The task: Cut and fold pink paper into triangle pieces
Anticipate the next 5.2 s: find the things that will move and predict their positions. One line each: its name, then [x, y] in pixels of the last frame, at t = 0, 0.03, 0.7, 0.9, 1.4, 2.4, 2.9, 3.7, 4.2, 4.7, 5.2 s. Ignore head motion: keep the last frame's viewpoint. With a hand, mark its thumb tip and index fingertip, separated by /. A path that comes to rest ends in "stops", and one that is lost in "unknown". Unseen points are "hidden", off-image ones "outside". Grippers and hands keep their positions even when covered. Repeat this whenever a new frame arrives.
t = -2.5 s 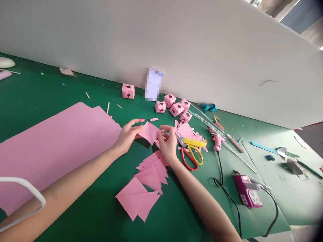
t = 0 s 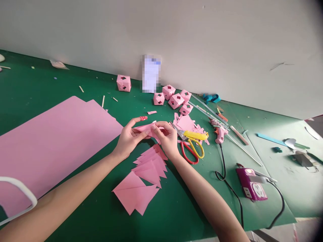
small pink paper square: [148, 130] [148, 130] [148, 129] [148, 130] [149, 130] [147, 124] [150, 126] [152, 126] [152, 126] [156, 125] [159, 125]
right hand: [153, 126]/[152, 127] [153, 126]/[153, 127] [153, 125]/[152, 127] [153, 125]/[153, 127] [154, 124]/[153, 127] [150, 125]/[152, 131] [152, 125]/[155, 132] [163, 119]/[156, 128] [151, 128]/[155, 134] [155, 125]/[157, 131] [153, 128]/[153, 131]

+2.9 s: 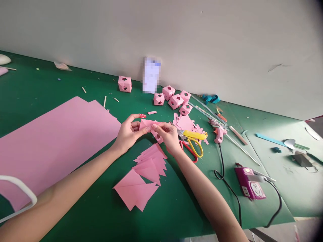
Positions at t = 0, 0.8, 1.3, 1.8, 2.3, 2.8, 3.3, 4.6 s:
small pink paper square: [150, 126] [152, 126] [152, 126] [156, 125] [159, 125] [159, 126] [161, 124] [155, 126]
right hand: [152, 125]/[155, 131] [163, 119]/[156, 128] [151, 127]/[155, 134] [155, 125]/[157, 130] [153, 127]/[153, 131] [154, 127]/[153, 129] [156, 125]/[154, 129] [153, 128]/[156, 133]

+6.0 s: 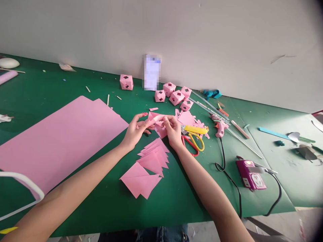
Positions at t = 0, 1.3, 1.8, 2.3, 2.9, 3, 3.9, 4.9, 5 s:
small pink paper square: [157, 119] [153, 124] [152, 124] [152, 127] [152, 126] [153, 127] [157, 129] stops
left hand: [151, 119]/[148, 116] [152, 124]/[145, 118] [151, 124]/[147, 120] [147, 120]/[146, 117] [155, 127]/[141, 109] [157, 130]/[144, 110] [157, 130]/[151, 117] [156, 128]/[150, 119] [157, 127]/[148, 119]
right hand: [164, 116]/[162, 120] [172, 118]/[163, 121] [158, 127]/[159, 126] [161, 129]/[152, 126] [156, 125]/[156, 119] [153, 126]/[153, 124] [154, 124]/[156, 126] [156, 122]/[156, 125] [157, 121]/[157, 124]

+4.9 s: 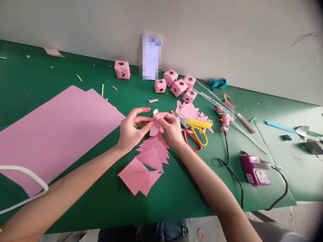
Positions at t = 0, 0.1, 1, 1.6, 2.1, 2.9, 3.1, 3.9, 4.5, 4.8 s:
small pink paper square: [156, 122] [155, 122] [153, 123] [152, 121] [150, 121] [148, 121] [151, 122] [154, 120] [155, 119] [154, 116]
left hand: [156, 122]/[148, 112] [156, 121]/[146, 111] [153, 116]/[144, 110] [149, 113]/[138, 105] [146, 112]/[136, 106] [153, 115]/[144, 104] [153, 117]/[146, 104] [152, 117]/[145, 112] [151, 117]/[146, 105] [142, 115]/[138, 99]
right hand: [155, 116]/[156, 118] [156, 115]/[156, 117] [155, 115]/[156, 117] [149, 119]/[154, 122] [148, 123]/[152, 125] [149, 122]/[152, 126] [154, 120]/[153, 123] [163, 117]/[162, 119] [154, 117]/[152, 120] [162, 113]/[158, 116]

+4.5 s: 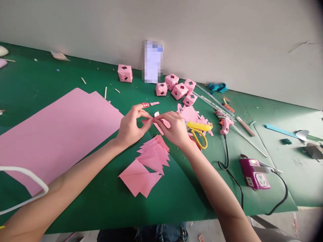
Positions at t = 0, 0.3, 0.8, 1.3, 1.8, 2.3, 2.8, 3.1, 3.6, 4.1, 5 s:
small pink paper square: [156, 121] [155, 118] [151, 114] [149, 117] [147, 117] [154, 117] [154, 118] [154, 119] [154, 120] [153, 122] [151, 119]
left hand: [153, 120]/[148, 108] [144, 117]/[140, 102] [154, 116]/[144, 96] [153, 116]/[143, 100] [146, 114]/[141, 104] [156, 120]/[151, 105] [156, 122]/[150, 106] [156, 123]/[150, 107] [156, 124]/[152, 107] [158, 125]/[154, 107] [157, 123]/[151, 106]
right hand: [155, 119]/[154, 122] [163, 115]/[159, 119] [157, 114]/[155, 113] [152, 117]/[156, 127] [154, 124]/[148, 120] [154, 119]/[155, 120] [152, 119]/[158, 112] [153, 119]/[158, 119] [153, 119]/[157, 119] [152, 122]/[155, 122] [152, 123]/[155, 120]

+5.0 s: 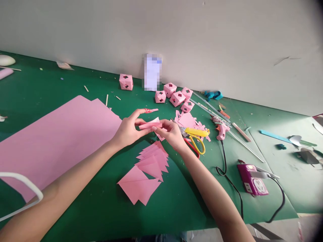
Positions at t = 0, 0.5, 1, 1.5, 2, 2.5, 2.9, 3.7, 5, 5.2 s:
left hand: [156, 129]/[150, 113] [156, 129]/[149, 117] [155, 129]/[148, 118] [154, 129]/[148, 119] [153, 127]/[147, 118] [152, 126]/[143, 114] [150, 123]/[144, 113] [147, 118]/[141, 113] [151, 125]/[142, 112] [150, 125]/[143, 113]
right hand: [151, 129]/[154, 126] [152, 126]/[156, 129] [151, 129]/[155, 131] [153, 128]/[156, 132] [155, 125]/[157, 131] [159, 122]/[160, 130] [162, 121]/[159, 128] [153, 128]/[151, 124] [151, 129]/[151, 123] [154, 127]/[157, 130]

